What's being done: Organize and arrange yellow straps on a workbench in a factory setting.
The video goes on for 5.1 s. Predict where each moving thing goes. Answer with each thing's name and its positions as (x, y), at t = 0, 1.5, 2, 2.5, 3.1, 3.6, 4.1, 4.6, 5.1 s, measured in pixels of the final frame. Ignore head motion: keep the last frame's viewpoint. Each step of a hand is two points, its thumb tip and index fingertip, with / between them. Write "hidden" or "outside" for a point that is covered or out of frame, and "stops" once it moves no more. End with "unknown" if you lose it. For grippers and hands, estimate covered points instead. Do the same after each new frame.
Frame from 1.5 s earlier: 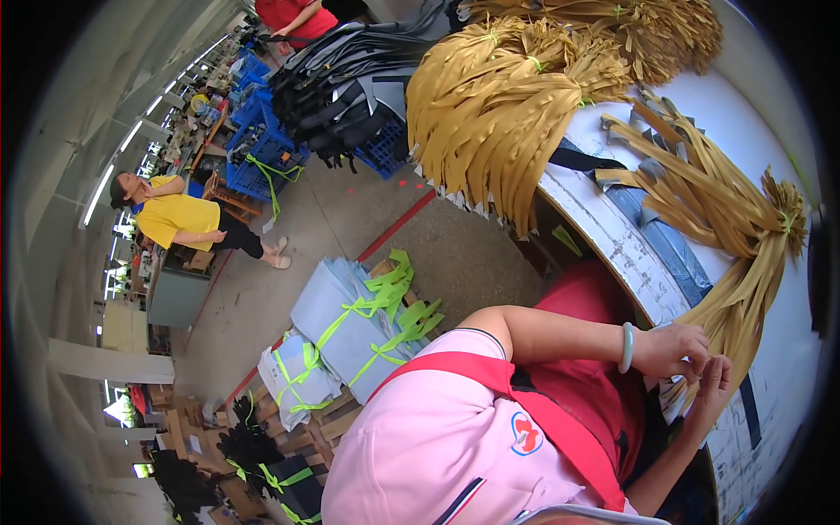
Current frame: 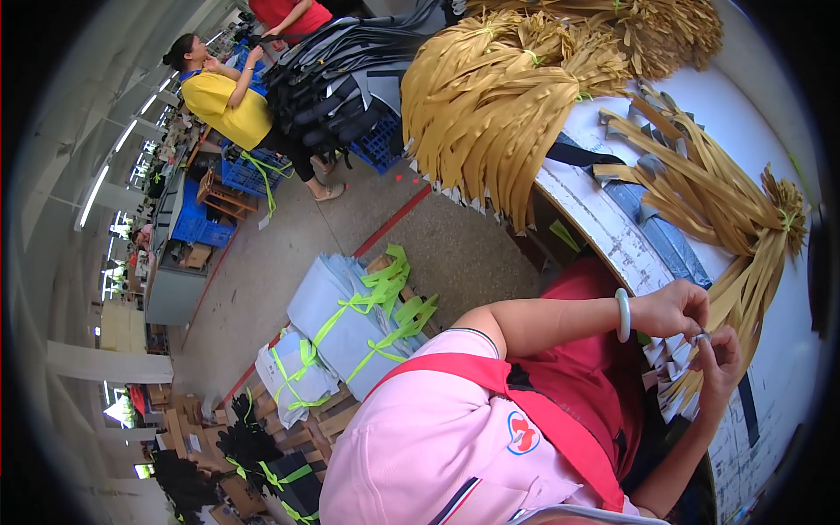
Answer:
yellow strap with grey tip: hidden hidden (752, 328) (748, 308) (746, 300) (754, 294) (752, 292) stops
left hand: (696, 342)/(699, 332) (576, 139)/(580, 130) (650, 302)/(657, 307) (685, 381)/(695, 379) (695, 357)/(698, 350) (711, 338)/(714, 331) (709, 335)/(709, 323) (702, 316)/(706, 300) (696, 328)/(696, 325)
right hand: (702, 342)/(706, 346) (725, 387)/(718, 392) (720, 385)/(724, 383) (705, 364)/(709, 359) (710, 346)/(710, 350) (713, 344)/(716, 343) (719, 333)/(721, 341) (716, 317)/(715, 324) (711, 326)/(708, 326)

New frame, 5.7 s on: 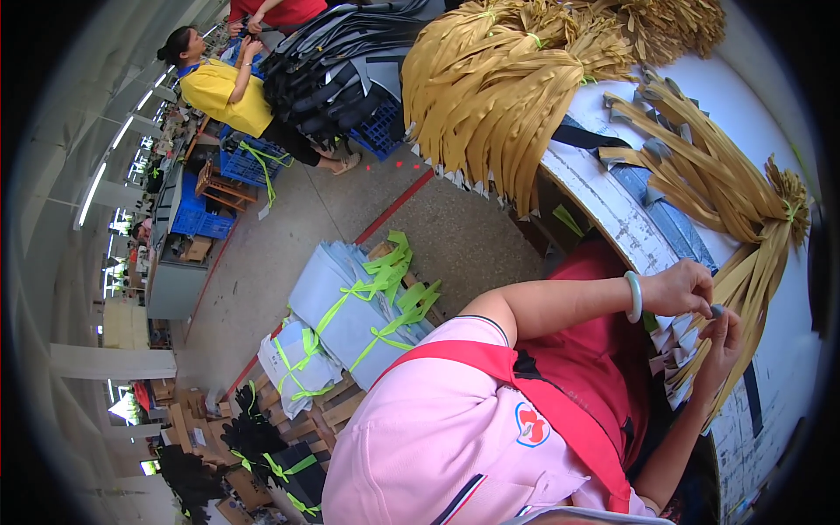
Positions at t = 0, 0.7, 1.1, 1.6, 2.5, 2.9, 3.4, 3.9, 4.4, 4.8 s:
yellow strap with grey tip: (753, 280) (758, 283) (752, 284) (707, 201) hidden hidden hidden hidden hidden hidden
yellow strap with grey tip: hidden hidden hidden hidden (748, 332) (754, 333) (748, 302) (747, 289) (753, 284) (756, 284)
left hand: (704, 315)/(701, 307) (705, 328)/(701, 316) (704, 329)/(699, 317) (643, 158)/(647, 154) (653, 259)/(658, 258) (663, 274)/(668, 271) (690, 364)/(697, 354) (687, 356)/(689, 350) (703, 341)/(707, 334) (704, 340)/(707, 334)
right hand: (725, 315)/(718, 310) (725, 317)/(722, 317) (723, 323)/(720, 325) (725, 366)/(720, 368) (712, 378)/(713, 380) (732, 371)/(725, 372) (707, 339)/(706, 335) (703, 330)/(702, 318) (716, 333)/(716, 334) (708, 344)/(711, 341)

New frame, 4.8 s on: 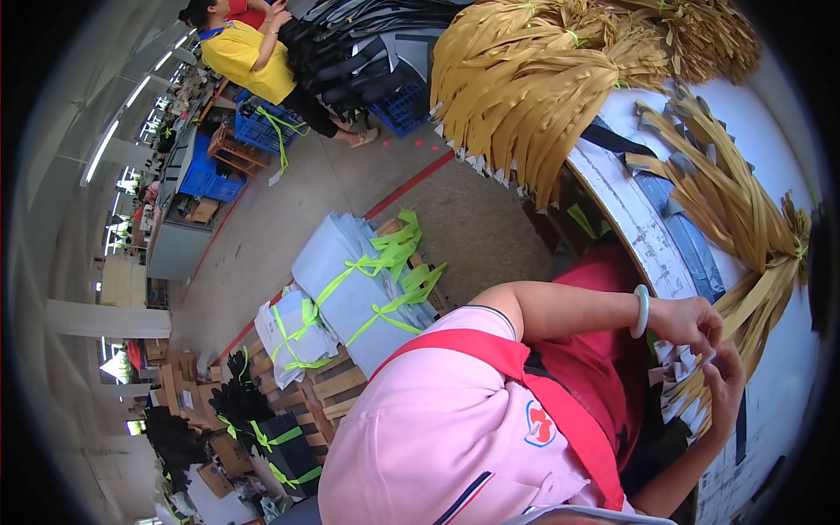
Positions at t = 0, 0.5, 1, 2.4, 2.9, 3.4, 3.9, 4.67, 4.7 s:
left hand: (705, 358)/(708, 353) (707, 351)/(711, 341) (709, 339)/(709, 331) (697, 328)/(697, 319) (698, 331)/(698, 320) (698, 339)/(696, 330) (697, 358)/(692, 348) (654, 234)/(658, 231) (654, 236)/(659, 233)
right hand: (707, 362)/(710, 361) (717, 350)/(717, 352) (722, 337)/(719, 346) (710, 331)/(710, 336) (711, 332)/(710, 334) (716, 336)/(707, 344) (718, 346)/(711, 353) (721, 410)/(721, 410) (717, 412)/(717, 411)

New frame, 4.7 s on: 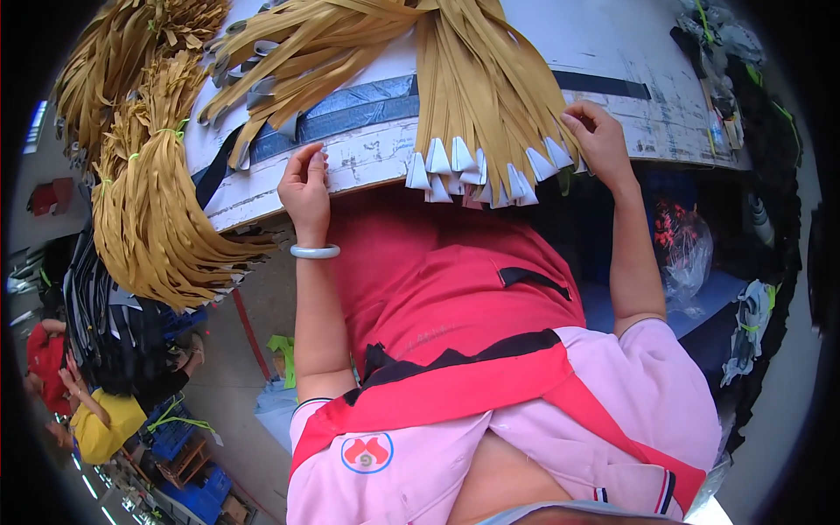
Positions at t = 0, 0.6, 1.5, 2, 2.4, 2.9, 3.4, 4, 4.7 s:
yellow strap with grey tip: hidden hidden hidden hidden (513, 57) (515, 55) (487, 49) (485, 42) (470, 38)
left hand: (319, 154)/(320, 145) (334, 157)/(335, 151) (343, 153)/(342, 150) (388, 141)/(391, 133) (456, 159)/(458, 157) (467, 170)/(473, 167) (509, 166)/(510, 145) (513, 150)/(509, 131) (489, 141)/(483, 135)
right hand: (566, 118)/(567, 117) (528, 150)/(533, 143) (547, 116)/(554, 121) (545, 138)/(545, 141) (534, 149)/(539, 149) (553, 141)/(562, 144) (524, 130)/(531, 133) (524, 126)/(525, 118) (497, 131)/(502, 133)

